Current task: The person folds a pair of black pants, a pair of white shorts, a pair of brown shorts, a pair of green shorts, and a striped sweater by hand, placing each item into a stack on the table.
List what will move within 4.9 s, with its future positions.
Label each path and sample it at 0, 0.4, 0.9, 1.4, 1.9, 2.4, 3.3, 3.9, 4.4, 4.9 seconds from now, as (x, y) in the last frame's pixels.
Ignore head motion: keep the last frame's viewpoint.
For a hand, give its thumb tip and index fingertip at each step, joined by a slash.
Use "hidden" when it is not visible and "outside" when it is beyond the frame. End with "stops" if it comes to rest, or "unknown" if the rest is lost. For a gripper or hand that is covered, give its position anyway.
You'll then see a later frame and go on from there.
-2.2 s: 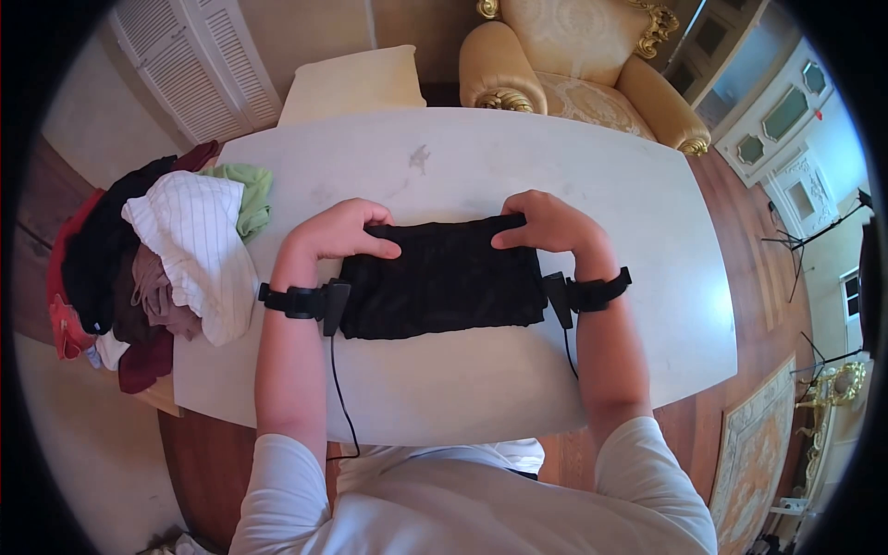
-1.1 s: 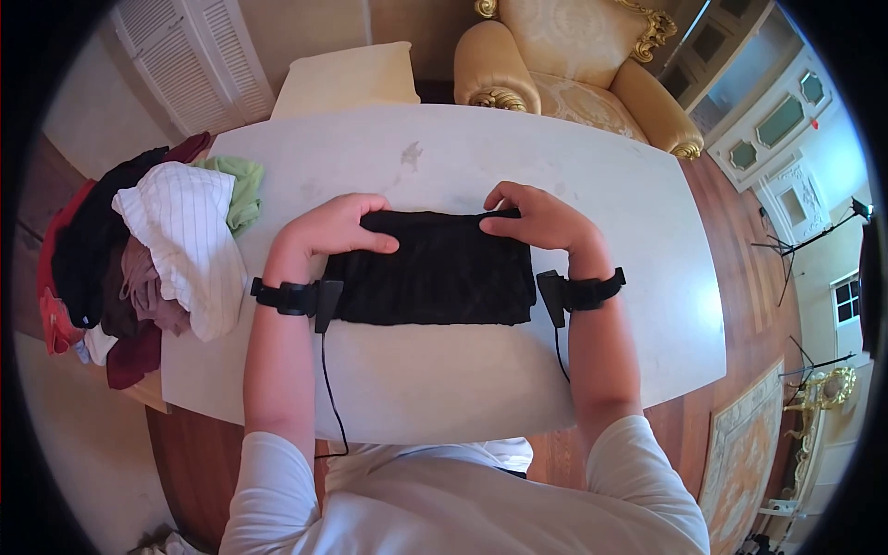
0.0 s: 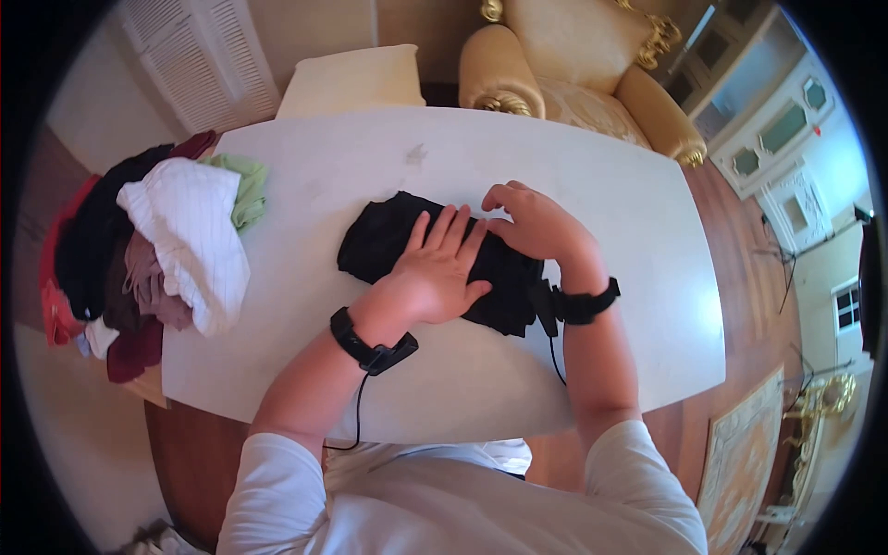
black pants: (441, 261) (401, 267) (414, 254) (555, 221) hidden hidden (669, 273) (677, 294) stops
white striped shorts: (191, 239) (191, 239) (191, 239) (191, 239) (191, 239) (191, 239) (191, 239) (191, 239) (191, 239) (213, 223)
left hand: (484, 284)/(474, 223) (389, 252)/(375, 211) (380, 231)/(371, 198) (382, 223)/(371, 189) (378, 221)/(367, 190) (381, 219)/(368, 189) (371, 224)/(368, 219) (376, 232)/(368, 223) (337, 217)/(339, 202) (163, 193)/(164, 197)
right hand: (494, 221)/(492, 206) (453, 259)/(425, 206) (422, 310)/(406, 247) (527, 237)/(553, 196) unknown

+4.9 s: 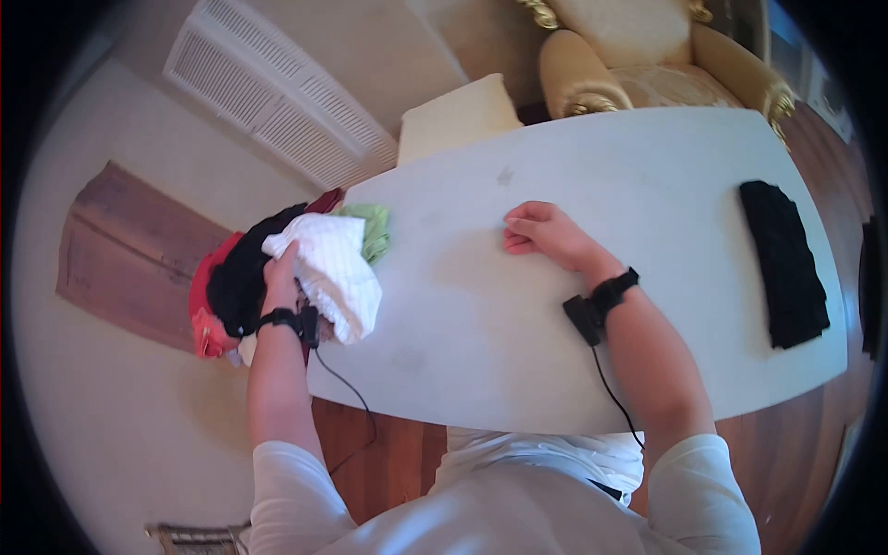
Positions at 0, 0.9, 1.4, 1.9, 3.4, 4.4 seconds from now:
white striped shorts: (332, 269) (440, 299) (449, 289) (468, 274) (534, 250) (601, 253)
left hand: (284, 252)/(287, 255) (444, 306)/(435, 271) (424, 326)/(421, 307) (349, 283)/(354, 262) (416, 356)/(431, 295) (571, 391)/(592, 362)
right hand: (499, 220)/(496, 225) (493, 264)/(479, 203) (511, 233)/(496, 194) (569, 106)/(557, 75) (656, 64)/(636, 9) (697, 59)/(687, 20)

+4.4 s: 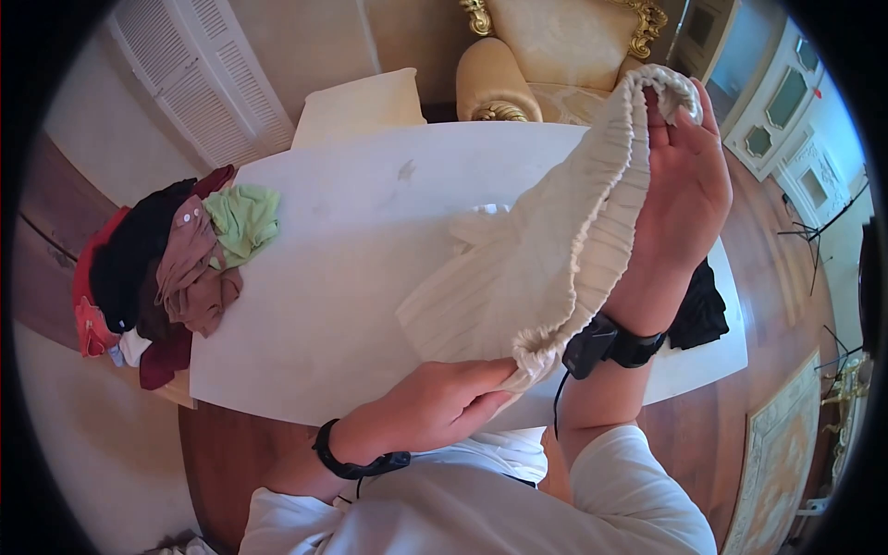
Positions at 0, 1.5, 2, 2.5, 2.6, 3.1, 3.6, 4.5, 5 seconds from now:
white striped shorts: (534, 264) (434, 293) (432, 290) (430, 281) (427, 268) (437, 274) (418, 260) (447, 273) (457, 266)
left hand: (501, 396)/(522, 368) (376, 274)/(340, 242) (344, 197)/(343, 203) (385, 163)/(372, 166) (364, 122)/(351, 124) (378, 257)/(374, 215) (332, 236)/(312, 212) (346, 337)/(312, 315) (351, 240)/(337, 237)
right hand: (687, 118)/(684, 82) (483, 213)/(487, 193) (490, 228)/(504, 232) (490, 231)/(503, 236) (490, 227)/(499, 225) (490, 239)/(490, 204) (496, 254)/(484, 205) (537, 263)/(516, 195) (519, 315)/(517, 241)

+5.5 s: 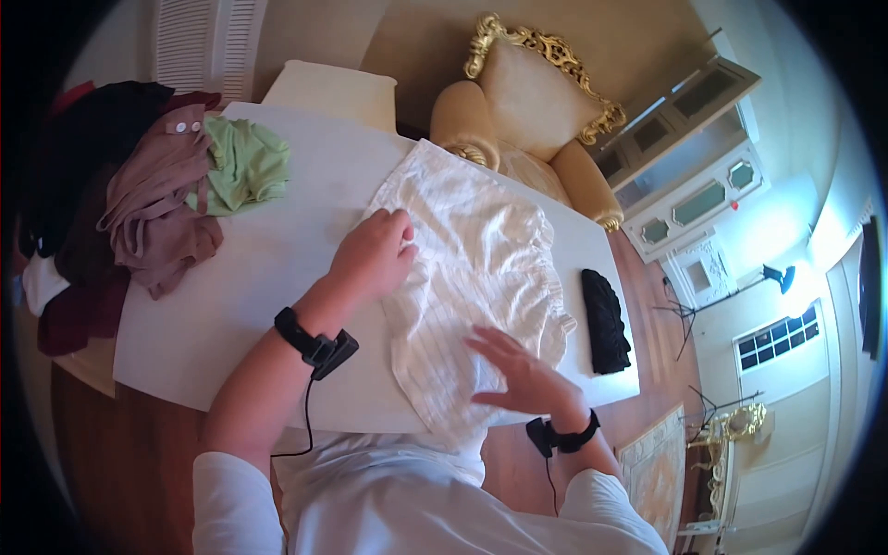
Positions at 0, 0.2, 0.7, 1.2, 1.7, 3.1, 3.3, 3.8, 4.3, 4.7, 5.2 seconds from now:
white striped shorts: (469, 282) (468, 285) (475, 288) (473, 288) (473, 284) (465, 275) (464, 273) (462, 275) (464, 275) (470, 261) (474, 259)
left hand: (408, 249)/(388, 233) (399, 278)/(381, 258) (417, 292)/(424, 263) (394, 335)/(414, 259) (434, 407)/(441, 372) (443, 435)/(437, 399) (445, 439)/(436, 399) (444, 406)/(441, 395) (458, 414)/(445, 391) (452, 375)/(449, 330) (414, 294)/(405, 274)
right hand: (477, 398)/(470, 337) (465, 431)/(452, 364) (471, 444)/(453, 373) (498, 435)/(487, 367) (479, 435)/(486, 366) (475, 428)/(479, 414) (479, 415)/(487, 407) (480, 415)/(483, 397) (487, 404)/(479, 387) (518, 347)/(516, 340) (519, 318)/(524, 302)

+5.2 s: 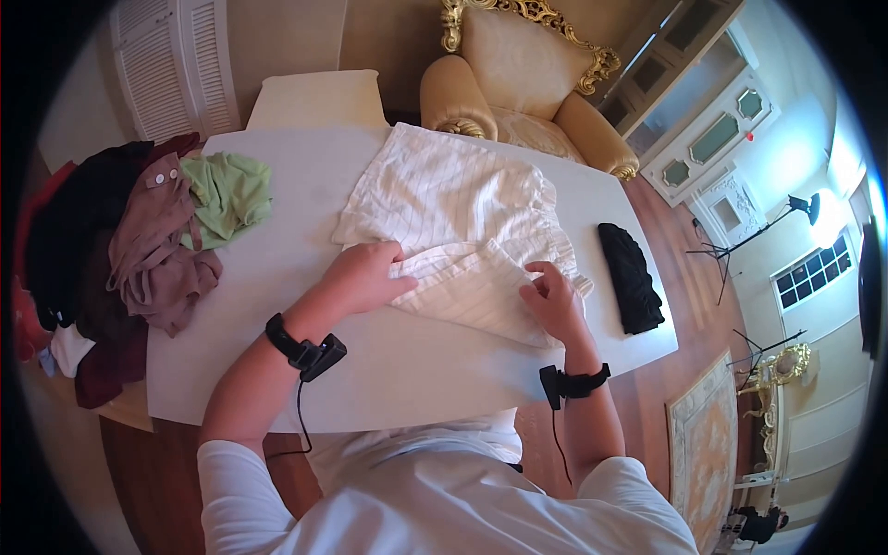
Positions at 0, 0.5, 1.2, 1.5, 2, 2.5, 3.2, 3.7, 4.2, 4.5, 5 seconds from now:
white striped shorts: (465, 236) (464, 236) (464, 237) (465, 237) (469, 238) (440, 243) (437, 239) (433, 249) (441, 248) (451, 256) (454, 255)
left hand: (406, 284)/(396, 264) (412, 283)/(399, 262) (405, 284)/(394, 276) (402, 290)/(392, 269) (383, 264)/(367, 238) (368, 224)/(340, 221) (355, 224)/(338, 219) (360, 228)/(339, 217) (360, 231)/(341, 213) (360, 223)/(348, 196) (346, 222)/(354, 210)
right hand: (526, 288)/(530, 271) (532, 301)/(540, 275) (548, 316)/(557, 288) (546, 321)/(554, 290) (493, 338)/(488, 316) (488, 323)/(483, 303) (413, 155)/(414, 129) (408, 143)/(405, 126) (449, 160)/(450, 153) (492, 242)/(491, 232) (495, 235)/(497, 228)

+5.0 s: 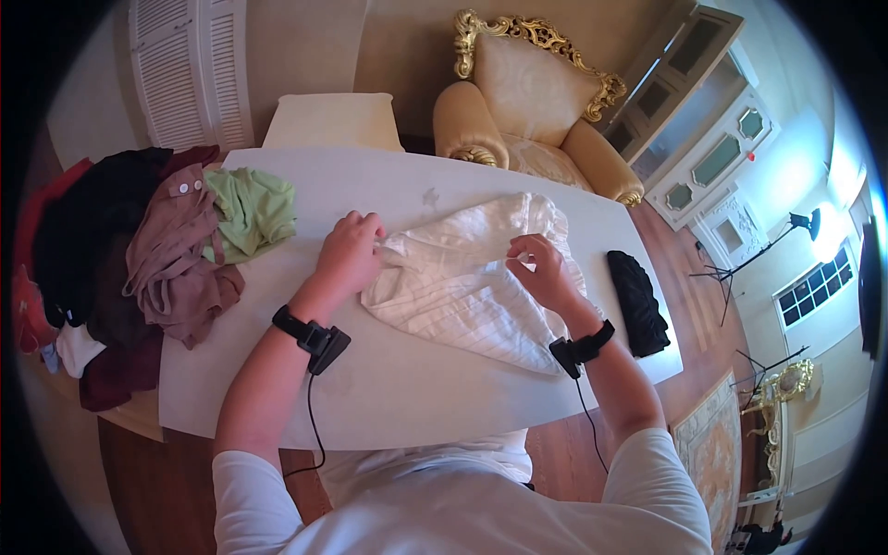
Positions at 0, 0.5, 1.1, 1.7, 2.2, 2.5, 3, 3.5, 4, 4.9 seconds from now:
white striped shorts: (475, 282) (468, 283) (477, 280) (498, 279) (501, 294) (493, 293) (488, 292) (479, 290) stops
left hand: (371, 246)/(378, 235) (385, 252)/(393, 238) (375, 254)/(387, 236) (408, 297)/(402, 262) (426, 327)/(421, 298) (426, 305)/(428, 281) (401, 285)/(409, 269) (382, 273)/(381, 261) (382, 270)/(393, 265) (449, 353)/(433, 343)
right hand: (513, 263)/(515, 256) (511, 245)/(513, 241) (502, 301)/(504, 273) (510, 362)/(507, 321) (530, 312)/(532, 287) (508, 272)/(516, 246) (515, 244)/(522, 218) (505, 280)/(505, 258) (507, 287)/(511, 252) (514, 293)/(513, 273)

